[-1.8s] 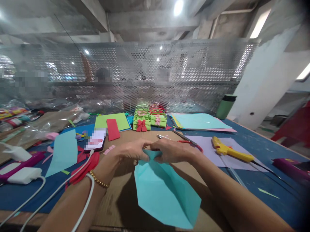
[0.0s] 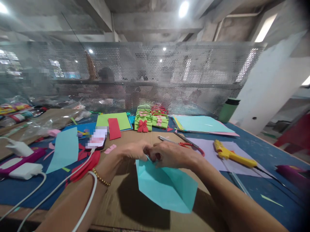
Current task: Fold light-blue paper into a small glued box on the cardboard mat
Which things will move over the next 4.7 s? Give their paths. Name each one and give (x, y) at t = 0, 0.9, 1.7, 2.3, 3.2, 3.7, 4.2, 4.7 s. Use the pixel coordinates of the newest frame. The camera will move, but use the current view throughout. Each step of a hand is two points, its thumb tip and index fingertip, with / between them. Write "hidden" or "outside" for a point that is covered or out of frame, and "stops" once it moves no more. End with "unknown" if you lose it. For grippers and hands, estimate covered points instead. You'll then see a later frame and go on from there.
creased light-blue paper: (166, 184) (167, 193) (157, 180) (159, 172) (161, 170) (162, 171) (162, 177) (162, 177)
left hand: (144, 162)/(155, 162) (149, 163)/(153, 162) (149, 156)/(154, 153) (146, 156)/(149, 156) unknown
right hand: (159, 166)/(156, 164) (157, 164)/(161, 172) (165, 155)/(159, 158) (160, 154)/(159, 158) (164, 155)/(155, 143) (167, 158)/(153, 146) (167, 156)/(161, 158) (168, 156)/(161, 159)

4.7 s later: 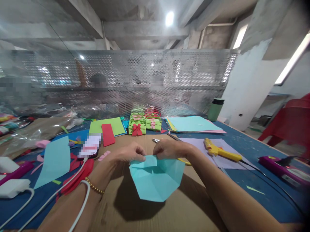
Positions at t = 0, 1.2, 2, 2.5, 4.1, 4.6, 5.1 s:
creased light-blue paper: (156, 179) (151, 189) (157, 188) (162, 195) (168, 175) (167, 174) (173, 174)
left hand: (145, 161)/(145, 161) (146, 164)/(143, 166) (146, 172)/(142, 168) unknown
right hand: (161, 157)/(155, 161) (156, 163)/(157, 165) (154, 167)/(153, 169) (153, 170)/(154, 170) (156, 161)/(158, 162) (152, 159)/(148, 160) (152, 158)/(149, 163)

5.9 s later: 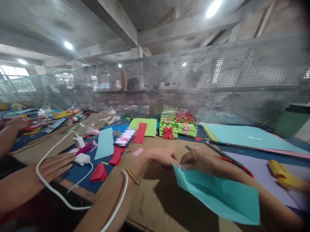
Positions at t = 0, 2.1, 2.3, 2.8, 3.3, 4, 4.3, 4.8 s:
creased light-blue paper: (219, 195) (222, 193) (220, 172) (221, 181) (218, 175) (216, 179) stops
left hand: (178, 170)/(173, 168) (187, 158)/(183, 164) (188, 164)/(191, 161) (188, 159)/(190, 160) (194, 164)/(194, 162) (195, 168)/(196, 163) (194, 169)/(196, 167) (195, 170)/(197, 167)
right hand: (185, 168)/(185, 173) (190, 161)/(193, 166) (192, 148)/(195, 154) (188, 152)/(192, 157) (188, 151)/(194, 157) (191, 153)/(197, 159) (192, 154)/(194, 157) (192, 154)/(194, 155)

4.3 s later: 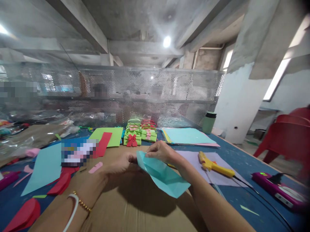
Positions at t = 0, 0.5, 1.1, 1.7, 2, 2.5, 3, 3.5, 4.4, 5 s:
creased light-blue paper: (163, 175) (163, 175) (162, 177) (157, 198) (148, 199) (154, 202) (151, 212) (150, 207) (159, 208) (156, 219)
left hand: (145, 171)/(149, 168) (146, 171)/(149, 168) (148, 173)/(149, 172) (142, 177)/(144, 172) (138, 181)/(143, 174) (136, 182)/(143, 179) (138, 181)/(129, 179) (137, 183)/(129, 180) (139, 172)/(129, 179) (131, 195)/(125, 189)
right hand: (147, 157)/(149, 159) (147, 156)/(149, 157) (146, 156)/(150, 160) (139, 171)/(140, 174) (140, 169)/(146, 173) (154, 179)/(157, 180) (151, 183)/(153, 183) (151, 184)/(151, 184) (148, 180)/(153, 186) (146, 188)/(155, 192)

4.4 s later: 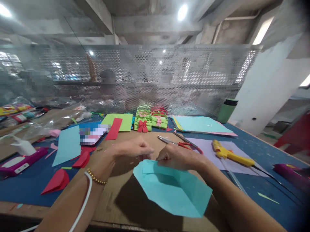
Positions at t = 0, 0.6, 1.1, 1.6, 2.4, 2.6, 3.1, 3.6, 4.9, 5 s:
creased light-blue paper: (173, 188) (171, 197) (176, 209) (163, 211) (178, 196) (177, 196) (177, 198) (175, 194) (168, 191) (167, 192)
left hand: (154, 155)/(143, 161) (146, 174)/(140, 169) (148, 177)/(141, 171) (142, 181)/(141, 173) (156, 163)/(140, 164) (155, 164)/(142, 163) (152, 167)/(141, 166) (150, 169)/(143, 166) (145, 170)/(139, 168) (146, 169)/(139, 168)
right hand: (162, 163)/(166, 169) (160, 169)/(170, 174) (157, 177)/(165, 178) (156, 180)/(163, 180) (161, 173)/(169, 171) (160, 173)/(168, 170) (159, 173)/(165, 174) (156, 165)/(162, 171) (168, 168)/(166, 170) (168, 168)/(166, 170)

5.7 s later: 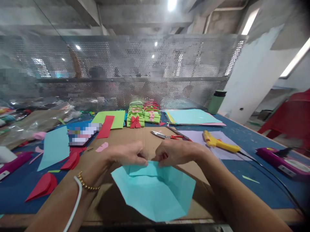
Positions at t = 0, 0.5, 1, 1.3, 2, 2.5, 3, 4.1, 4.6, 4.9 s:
creased light-blue paper: (155, 191) (161, 195) (151, 201) (154, 198) (153, 200) (157, 202) (146, 165) (144, 152) (137, 155) (137, 155)
left hand: (146, 165)/(138, 166) (147, 166)/(139, 166) (139, 178)/(136, 172) (141, 175)/(136, 169) (144, 175)/(137, 169) (147, 175)/(140, 171) (149, 142)/(144, 149) (148, 127)/(150, 130) (153, 133)/(148, 137) (151, 134)/(148, 136)
right hand: (163, 165)/(163, 166) (154, 173)/(159, 171) (156, 172)/(163, 170) (157, 170)/(163, 167) (160, 172)/(162, 172) (160, 176)/(164, 173) (162, 121)/(159, 136) (161, 132)/(156, 129) (159, 140)/(154, 135) (159, 140)/(154, 135)

